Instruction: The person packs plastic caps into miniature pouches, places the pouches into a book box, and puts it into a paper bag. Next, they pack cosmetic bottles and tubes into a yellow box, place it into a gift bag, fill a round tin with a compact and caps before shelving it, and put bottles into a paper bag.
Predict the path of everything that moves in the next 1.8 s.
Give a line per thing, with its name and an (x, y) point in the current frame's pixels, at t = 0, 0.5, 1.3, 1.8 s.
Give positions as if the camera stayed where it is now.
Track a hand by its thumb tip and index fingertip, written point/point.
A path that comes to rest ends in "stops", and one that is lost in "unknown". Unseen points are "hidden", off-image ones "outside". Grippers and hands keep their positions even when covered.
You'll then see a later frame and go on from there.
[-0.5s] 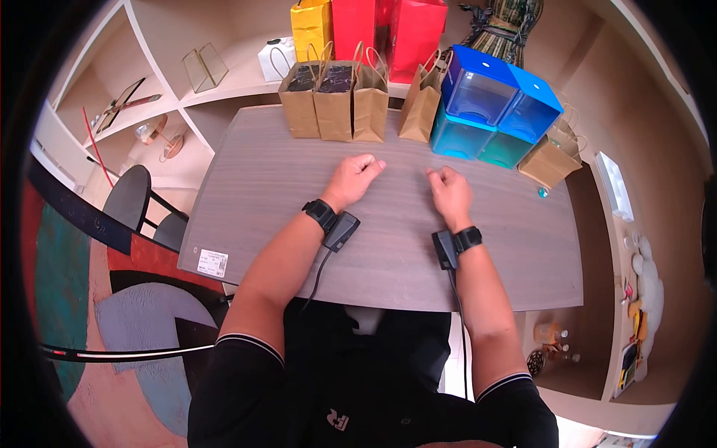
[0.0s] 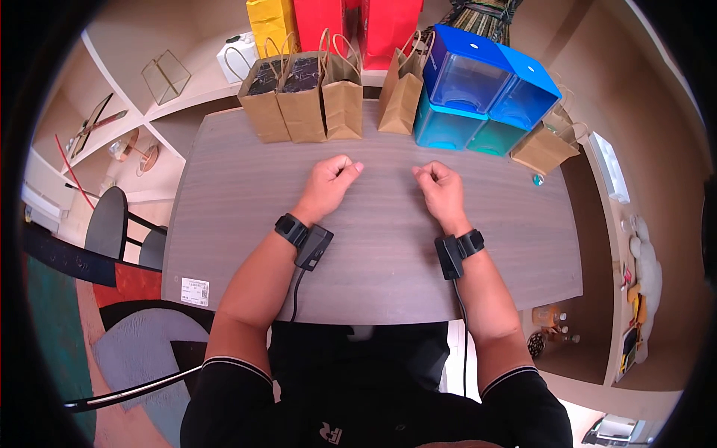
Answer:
left hand: (361, 166)/(345, 182) (360, 166)/(346, 183) (417, 103)/(410, 70) (410, 138)/(398, 123)

